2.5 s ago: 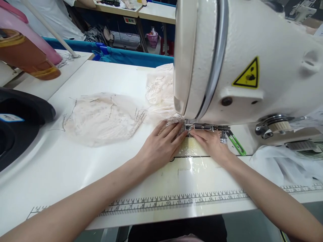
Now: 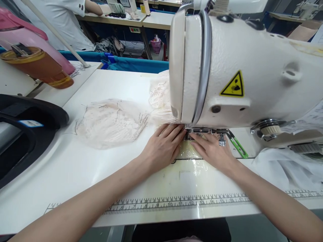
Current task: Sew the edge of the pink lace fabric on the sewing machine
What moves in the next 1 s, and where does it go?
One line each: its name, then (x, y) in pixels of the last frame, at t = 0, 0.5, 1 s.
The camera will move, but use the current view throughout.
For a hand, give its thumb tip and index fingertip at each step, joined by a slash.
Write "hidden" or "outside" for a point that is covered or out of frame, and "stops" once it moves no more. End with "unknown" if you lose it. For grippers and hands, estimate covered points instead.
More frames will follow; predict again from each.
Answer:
pale pink lace fabric piece: (163, 110) (169, 106) (176, 102)
right hand: (193, 143)/(191, 134) (201, 137)/(200, 136) (199, 141)/(203, 145)

